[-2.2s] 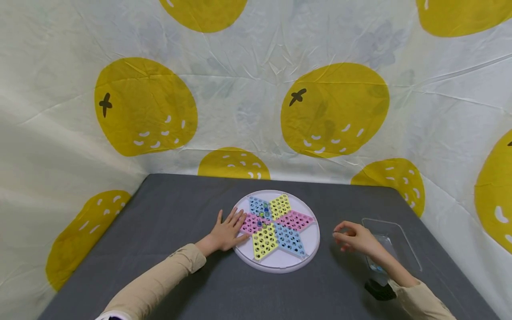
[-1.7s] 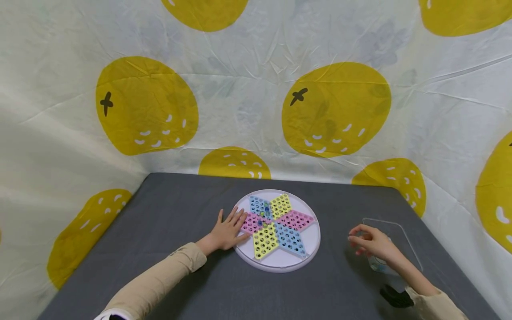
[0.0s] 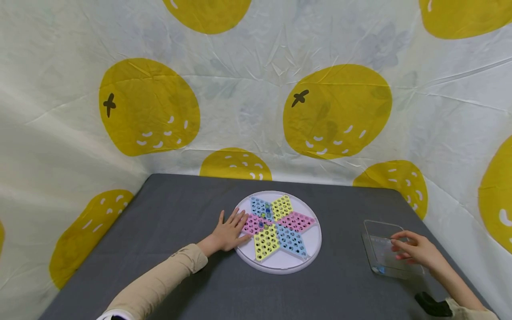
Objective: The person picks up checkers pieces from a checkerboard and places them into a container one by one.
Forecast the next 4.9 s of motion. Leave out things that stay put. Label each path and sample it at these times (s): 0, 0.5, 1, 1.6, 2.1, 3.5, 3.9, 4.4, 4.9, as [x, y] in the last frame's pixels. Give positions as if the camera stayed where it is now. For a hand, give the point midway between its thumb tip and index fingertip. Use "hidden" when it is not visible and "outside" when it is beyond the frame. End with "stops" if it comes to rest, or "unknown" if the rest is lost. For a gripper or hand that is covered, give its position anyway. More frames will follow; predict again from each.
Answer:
dark blue marble: [392, 241] [398, 241] [387, 263] hidden hidden hidden hidden hidden hidden
right hand: [399, 242] [403, 243] [404, 242] [395, 241] [383, 239] [339, 227] [325, 225] [310, 226] [298, 229]

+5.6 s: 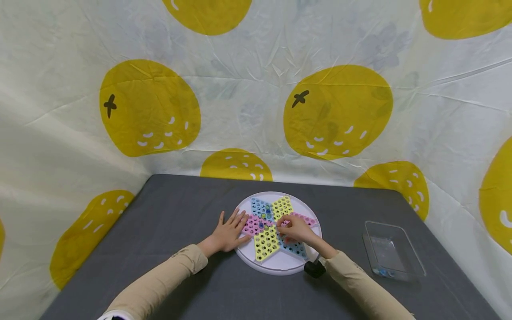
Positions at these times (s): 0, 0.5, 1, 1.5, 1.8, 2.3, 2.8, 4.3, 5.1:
yellow-green marble: [266, 228] [266, 228] [266, 226] [266, 226] [265, 226] [268, 227] [274, 227] [313, 239] [334, 239]
right hand: [282, 230] [274, 228] [271, 229] [270, 229] [270, 229] [273, 229] [280, 230] [319, 241] [340, 240]

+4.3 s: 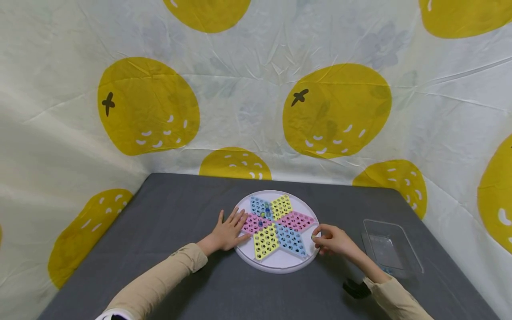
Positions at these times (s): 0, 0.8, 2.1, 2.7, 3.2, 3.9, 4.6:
yellow-green marble: [313, 237] [334, 237] [377, 239] [392, 238] [372, 249] stops
right hand: [318, 240] [339, 239] [383, 241] [399, 239] unknown

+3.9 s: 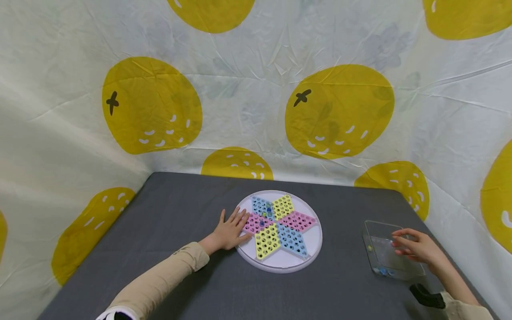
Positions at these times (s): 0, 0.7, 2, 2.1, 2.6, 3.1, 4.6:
right hand: [398, 238] [381, 237] [342, 228] [339, 228] [326, 228] [310, 225] [277, 215]

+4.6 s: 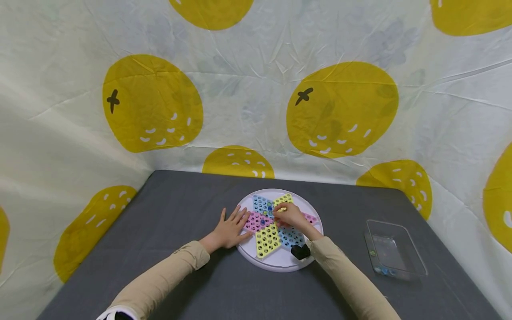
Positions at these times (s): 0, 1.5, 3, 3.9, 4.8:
light blue marble: [271, 213] [271, 214] [287, 218] [312, 224] [338, 237]
right hand: [278, 214] [276, 215] [293, 219] [319, 226] [344, 238]

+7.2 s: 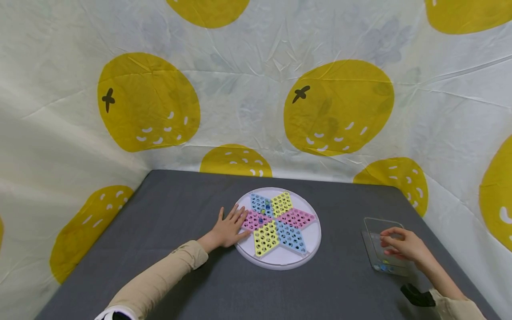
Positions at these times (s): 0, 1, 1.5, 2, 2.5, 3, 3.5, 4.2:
right hand: [387, 240] [347, 228] [321, 227] [299, 225] [281, 222] [270, 222] [263, 221] [263, 222]

